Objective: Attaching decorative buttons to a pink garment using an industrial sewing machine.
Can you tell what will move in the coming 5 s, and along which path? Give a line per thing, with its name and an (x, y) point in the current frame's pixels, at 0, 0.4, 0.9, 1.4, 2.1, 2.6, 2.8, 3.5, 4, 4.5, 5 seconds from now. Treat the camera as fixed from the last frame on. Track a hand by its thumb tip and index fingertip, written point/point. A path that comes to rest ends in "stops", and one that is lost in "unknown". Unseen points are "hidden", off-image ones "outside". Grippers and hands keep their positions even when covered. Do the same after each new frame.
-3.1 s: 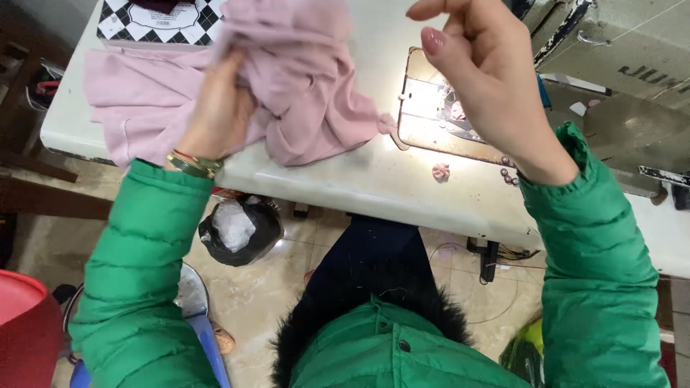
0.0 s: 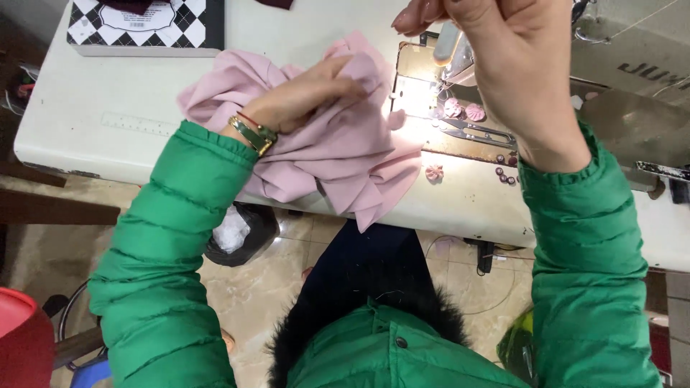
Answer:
pink garment: (313, 135) (316, 140) (314, 134) (314, 134) (322, 138) (326, 137) (326, 135) (326, 135) (327, 134) (328, 136) (327, 140)
pink fabric flower button: (397, 119) (410, 125) hidden hidden hidden (396, 111) (388, 107) (383, 102) (382, 107) (384, 117) (384, 124)
left hand: (368, 90)/(364, 87) (366, 104)/(361, 111) (378, 130)/(396, 109) (384, 132)/(376, 127) (360, 102)/(359, 105) (345, 102)/(361, 85) (352, 102)/(347, 94) (377, 108)/(378, 103) (378, 110)/(378, 104) (377, 118)/(383, 112) (386, 129)/(389, 110)
right hand: outside/(422, 4) (445, 24)/(411, 19) (414, 91)/(403, 75) (372, 125)/(378, 116) (390, 139)/(399, 128) (407, 112)/(400, 115) (399, 104)/(399, 110) (397, 101)/(401, 101) (389, 106)/(394, 104) (406, 104)/(415, 118) (386, 130)/(388, 122)

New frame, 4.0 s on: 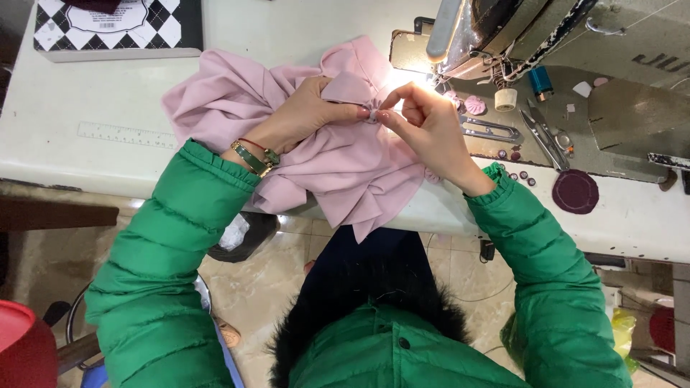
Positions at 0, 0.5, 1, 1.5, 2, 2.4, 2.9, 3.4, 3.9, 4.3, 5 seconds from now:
pink fabric flower button: (373, 112) (375, 123) (375, 131) (375, 129) (373, 134) (384, 146) (375, 143) (373, 144) (378, 131) (378, 132) (382, 117)
left hand: (369, 114)/(370, 106) (368, 123)/(375, 115) (378, 135)/(381, 112) (377, 133)/(379, 116) (374, 124)/(372, 118) (356, 119)/(323, 107) (328, 102)/(321, 42) (321, 83)/(327, 83) (369, 106)/(356, 74) (361, 93)/(360, 85) (361, 119)/(343, 118)
right hand: (381, 109)/(387, 106) (399, 107)/(409, 121) (378, 136)/(380, 127) (381, 126)/(386, 122) (380, 142)/(379, 137) (396, 147)/(394, 143) (388, 140)/(385, 137) (384, 143)/(382, 140) (386, 132)/(385, 130) (388, 128)/(386, 126) (393, 118)/(393, 116)

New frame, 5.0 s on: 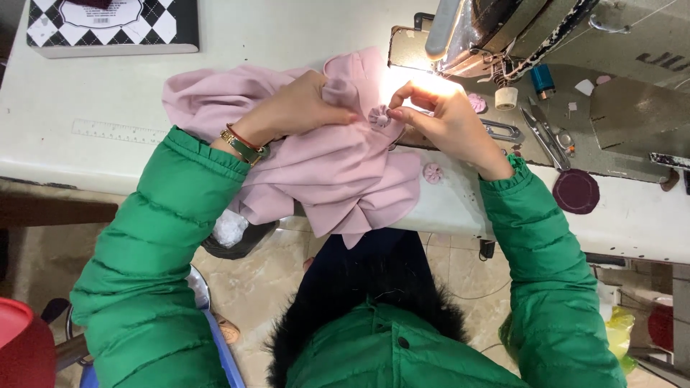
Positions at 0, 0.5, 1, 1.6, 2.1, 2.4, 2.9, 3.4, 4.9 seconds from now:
pink garment: (313, 149) (312, 146) (314, 153) (315, 153) (315, 153) (311, 152) (311, 156) (314, 171) (300, 148)
pink fabric flower button: (379, 115) (374, 124) (372, 122) (370, 123) (372, 123) (368, 120) (366, 122) hidden hidden
left hand: (359, 117)/(340, 115) (343, 103)/(339, 100) (372, 126)/(368, 115) (371, 126)/(368, 117) (381, 129)/(374, 110) (372, 125)/(365, 108) (360, 123)/(364, 112) (349, 116)/(363, 126) (340, 148)/(359, 141)
right hand: (392, 116)/(391, 114) (387, 120)/(386, 119) (383, 118)/(387, 119) (379, 126)/(381, 121) (382, 128)/(382, 120) (426, 118)/(409, 113) (509, 118)/(492, 107) (416, 142)/(408, 137) (387, 161)/(384, 158)

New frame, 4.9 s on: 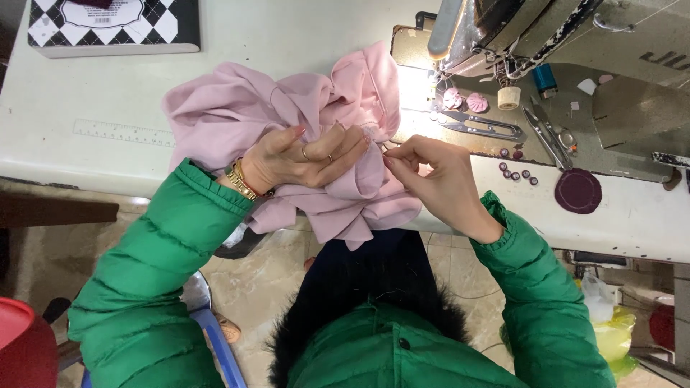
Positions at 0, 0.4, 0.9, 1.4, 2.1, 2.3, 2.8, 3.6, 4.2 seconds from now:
pink garment: (302, 145) (301, 146) (313, 174) (315, 162) (314, 173) (314, 173) (314, 167) (315, 154) (323, 150)
pink fabric flower button: hidden hidden hidden (374, 138) hidden hidden hidden (376, 123) (388, 127)
left hand: (342, 146)/(361, 139) (342, 148)/(362, 143) (353, 136)/(366, 124) (367, 141)/(374, 122) (370, 117)/(368, 135) (367, 118)/(368, 136) (370, 134)/(371, 128) (372, 128)/(379, 106) (386, 130)/(391, 107)
right hand: (389, 159)/(386, 156) (387, 157)/(385, 154) (403, 132)/(394, 126) (372, 120)/(357, 125) (380, 133)/(380, 134) (383, 116)/(384, 121) (386, 111)/(388, 120) (479, 92)/(474, 95) (500, 95)/(497, 99)

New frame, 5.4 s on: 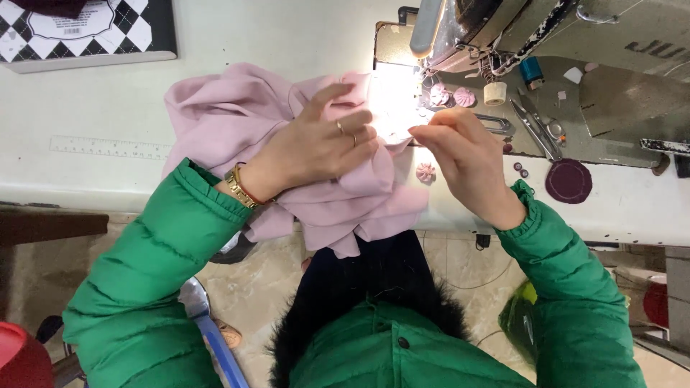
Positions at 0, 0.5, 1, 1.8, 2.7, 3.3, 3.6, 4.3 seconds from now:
left hand: (368, 131)/(363, 143) (355, 146)/(368, 149) (371, 153)/(368, 145) (369, 153)/(364, 144) (357, 140)/(352, 147) (358, 135)/(366, 144) (372, 152)/(366, 141) (370, 153)/(362, 147)
right hand: (422, 134)/(414, 130) (407, 142)/(401, 141) (387, 146)/(384, 147) (387, 148)/(383, 146) (393, 137)/(390, 137) (388, 142)/(385, 142) (386, 143)/(380, 142) (382, 147)/(380, 142)

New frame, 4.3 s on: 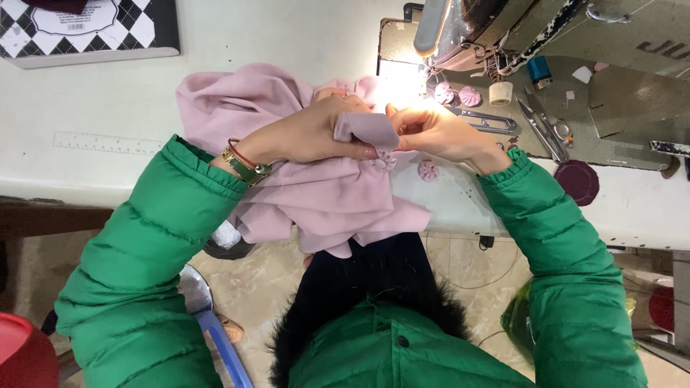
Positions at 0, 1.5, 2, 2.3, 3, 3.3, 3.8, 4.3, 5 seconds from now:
pink fabric flower button: (385, 158) (384, 142) (378, 137) (378, 129) (375, 122) (378, 129) stops
left hand: (373, 154)/(366, 148) (377, 142)/(361, 133) (380, 132)/(358, 134) (379, 126)/(353, 128) (366, 117)/(327, 114) (368, 125)/(354, 129) (377, 137)/(364, 130) (377, 133)/(367, 121) (374, 135)/(363, 127)
right hand: (386, 148)/(384, 143) (398, 138)/(397, 121) (386, 145)/(389, 135) (414, 149)/(414, 148) (470, 145)/(468, 145) (388, 131)/(388, 122) (386, 128)/(387, 130) (388, 124)/(390, 126) (398, 122)/(396, 113)

